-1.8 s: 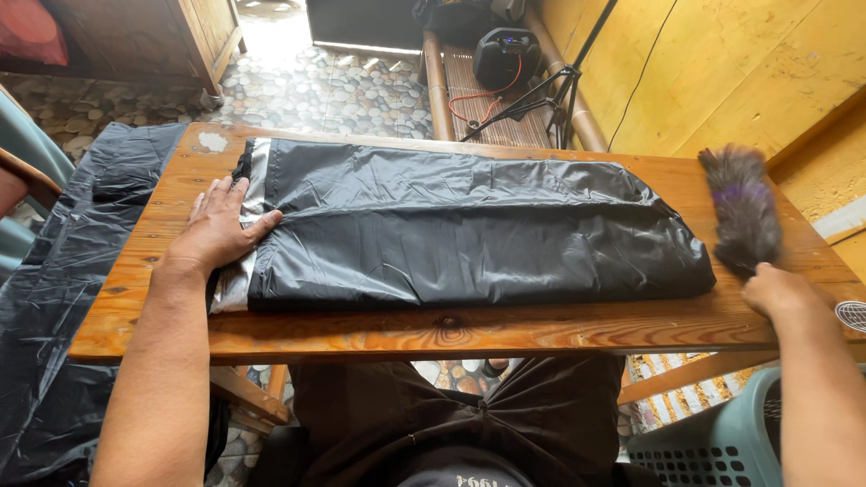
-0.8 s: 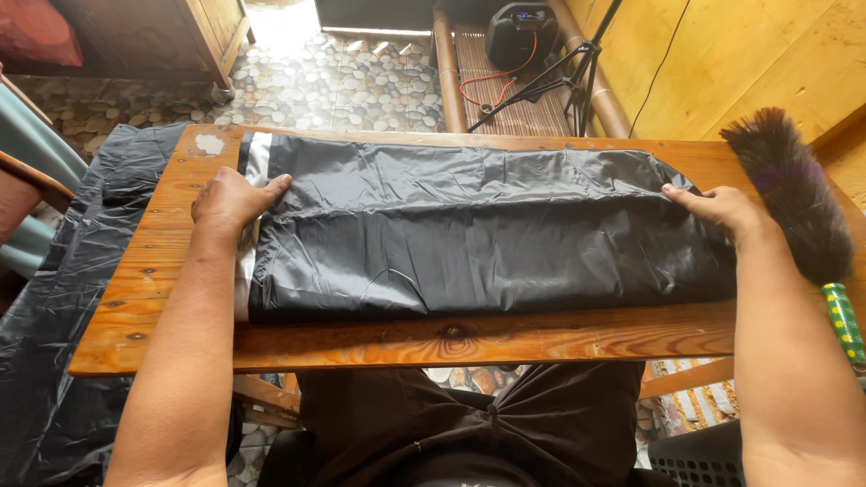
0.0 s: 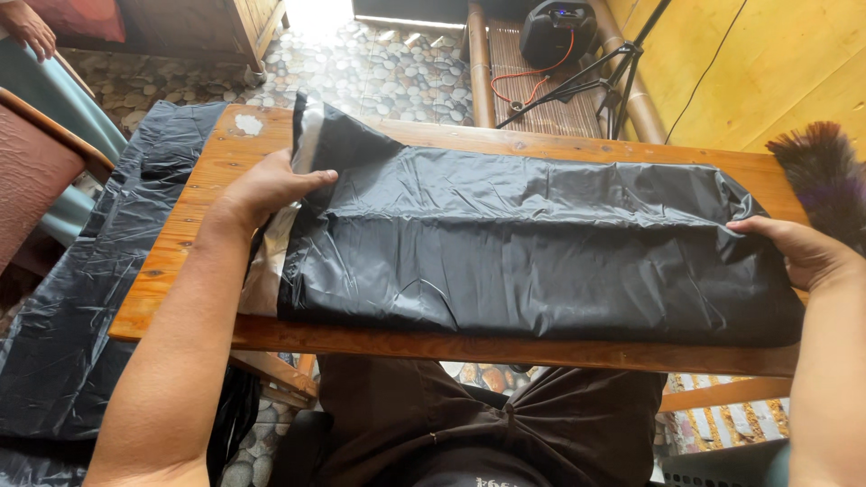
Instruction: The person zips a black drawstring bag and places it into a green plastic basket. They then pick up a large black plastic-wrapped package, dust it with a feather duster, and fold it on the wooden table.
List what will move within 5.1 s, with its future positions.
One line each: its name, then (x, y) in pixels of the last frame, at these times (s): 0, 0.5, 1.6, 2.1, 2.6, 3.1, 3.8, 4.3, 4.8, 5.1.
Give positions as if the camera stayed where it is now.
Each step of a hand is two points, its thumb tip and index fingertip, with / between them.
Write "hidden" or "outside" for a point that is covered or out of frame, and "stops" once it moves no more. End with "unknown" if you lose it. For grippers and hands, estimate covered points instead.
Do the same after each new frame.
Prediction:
black folded plastic cover with silver stripe: (521, 237) (528, 239) (516, 233) (506, 155) (521, 238) (520, 231) (506, 221) (519, 237) (504, 225) (502, 214)
left hand: (335, 173)/(327, 169) (343, 163)/(342, 169) (301, 151)/(302, 140) (200, 126)/(238, 118) (285, 250)/(294, 244) (284, 249)/(296, 226) (355, 339)/(366, 225) (340, 235)/(327, 224) (354, 202)/(326, 192) (346, 191)/(316, 155)
right hand: (727, 226)/(719, 228) (730, 219)/(724, 226) (739, 223)/(739, 211) (828, 185)/(799, 199) (788, 227)/(773, 193) (595, 321)/(559, 263) (593, 271)/(572, 263) (613, 246)/(606, 237) (625, 216)/(657, 196) (634, 190)/(665, 189)

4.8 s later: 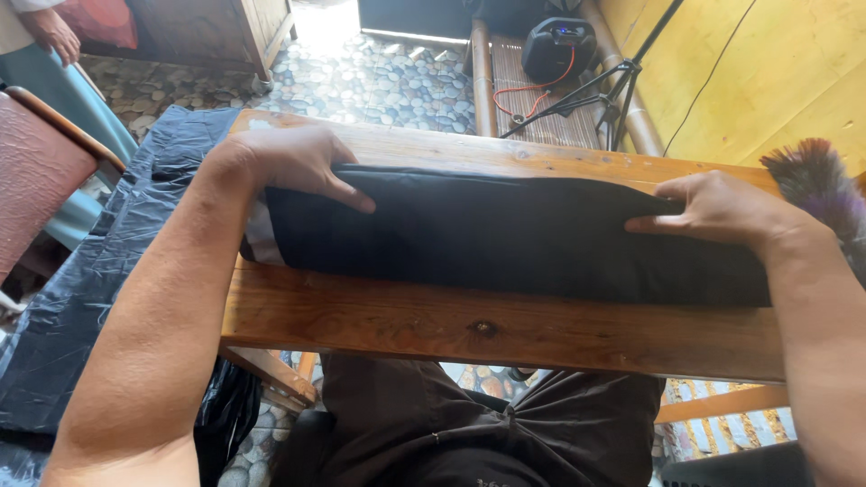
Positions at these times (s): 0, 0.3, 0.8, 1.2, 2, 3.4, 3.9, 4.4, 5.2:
black folded plastic cover with silver stripe: (514, 234) (511, 224) (499, 233) (498, 232) (499, 235) (522, 219) (528, 215) (521, 214) (512, 211)
feather duster with green handle: (828, 196) (828, 196) (828, 196) (828, 196) (828, 196) (828, 196) (826, 232) (786, 214) (544, 274)
left hand: (372, 209)/(344, 199) (361, 199)/(333, 164) (368, 189)/(350, 175) (360, 185)/(357, 174) (474, 204)/(460, 184) (356, 178)/(353, 156) (348, 171)/(338, 136) (334, 187)/(336, 169) (335, 181)/(340, 170)
right hand: (630, 228)/(660, 209) (638, 204)/(668, 203) (641, 200)/(661, 204) (641, 199)/(660, 202) (688, 183)/(699, 205) (703, 204)/(700, 201) (831, 288)/(856, 270) (811, 237)/(799, 260) (571, 326)/(566, 324)

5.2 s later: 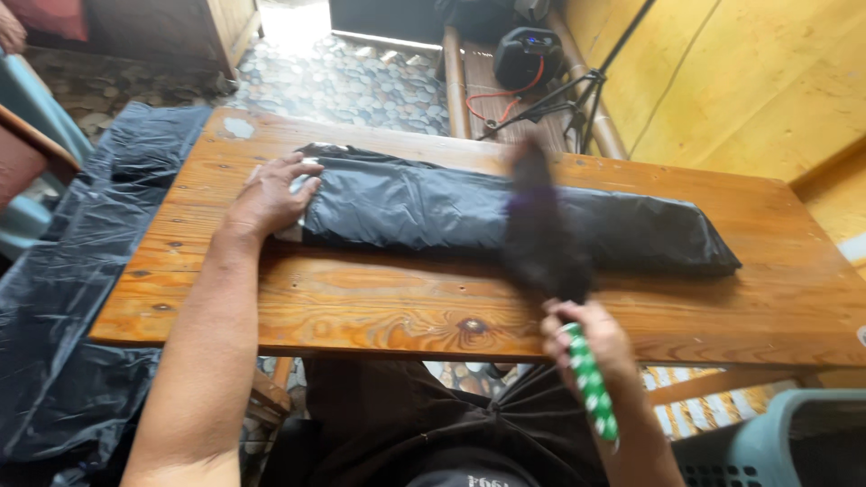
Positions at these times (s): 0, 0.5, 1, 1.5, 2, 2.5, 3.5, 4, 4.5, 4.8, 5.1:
black folded plastic cover with silver stripe: (494, 211) (501, 216) (494, 214) (495, 215) (497, 219) (492, 214) (474, 210) (475, 212) (498, 213) stops
feather duster with green handle: (552, 264) (472, 299) (778, 233) (764, 227) (768, 236) stops
left hand: (317, 182)/(322, 171) (317, 184)/(321, 170) (312, 185)/(317, 169) (309, 186)/(314, 171) (308, 190)/(312, 176) (448, 187)/(428, 164) (565, 232)/(544, 198) (567, 232)/(544, 198) (526, 223)/(507, 191) (405, 195)/(386, 168) (387, 195)/(369, 172)
right hand: (557, 319)/(552, 318) (519, 363)/(506, 343) (750, 261)/(749, 263) (781, 270)/(795, 248) (646, 218)/(654, 200) (641, 218)/(647, 204) (633, 203)/(639, 188) (631, 214)/(641, 198) (635, 213)/(647, 202) stops

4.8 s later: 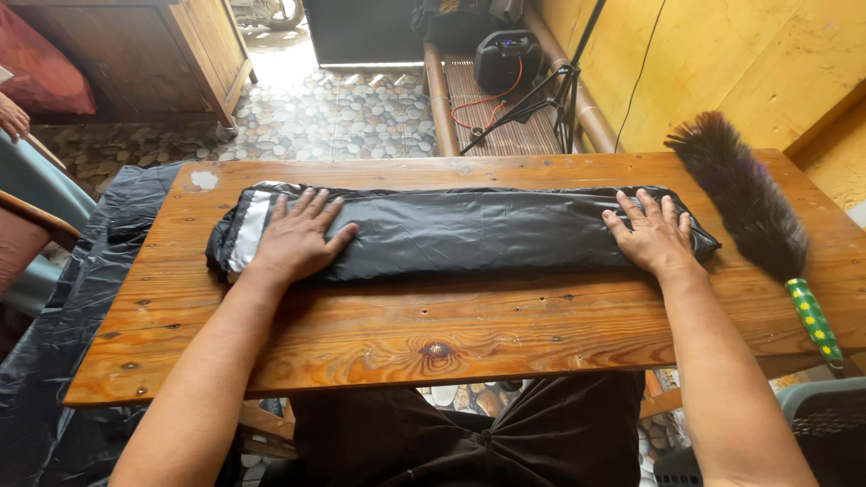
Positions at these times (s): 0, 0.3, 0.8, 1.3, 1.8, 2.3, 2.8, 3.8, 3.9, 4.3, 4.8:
black folded plastic cover with silver stripe: (463, 234) (461, 236) (459, 240) (461, 241) (465, 245) (463, 243) (467, 243) (442, 242) (440, 246) (462, 237) (460, 239)
left hand: (359, 226)/(343, 200) (342, 228)/(328, 206) (322, 219)/(315, 209) (310, 206)/(306, 207) (301, 207)/(291, 213) (302, 211)/(291, 211) (302, 210)/(291, 210) (298, 204)/(287, 207) (289, 196)/(280, 200) (213, 224)/(179, 234) (217, 265)/(196, 282)
right hand: (606, 210)/(621, 196) (608, 215)/(622, 197) (616, 212)/(619, 199) (632, 213)/(635, 194) (636, 212)/(634, 197) (633, 213)/(639, 198) (648, 210)/(649, 198) (295, 247)/(302, 220) stops

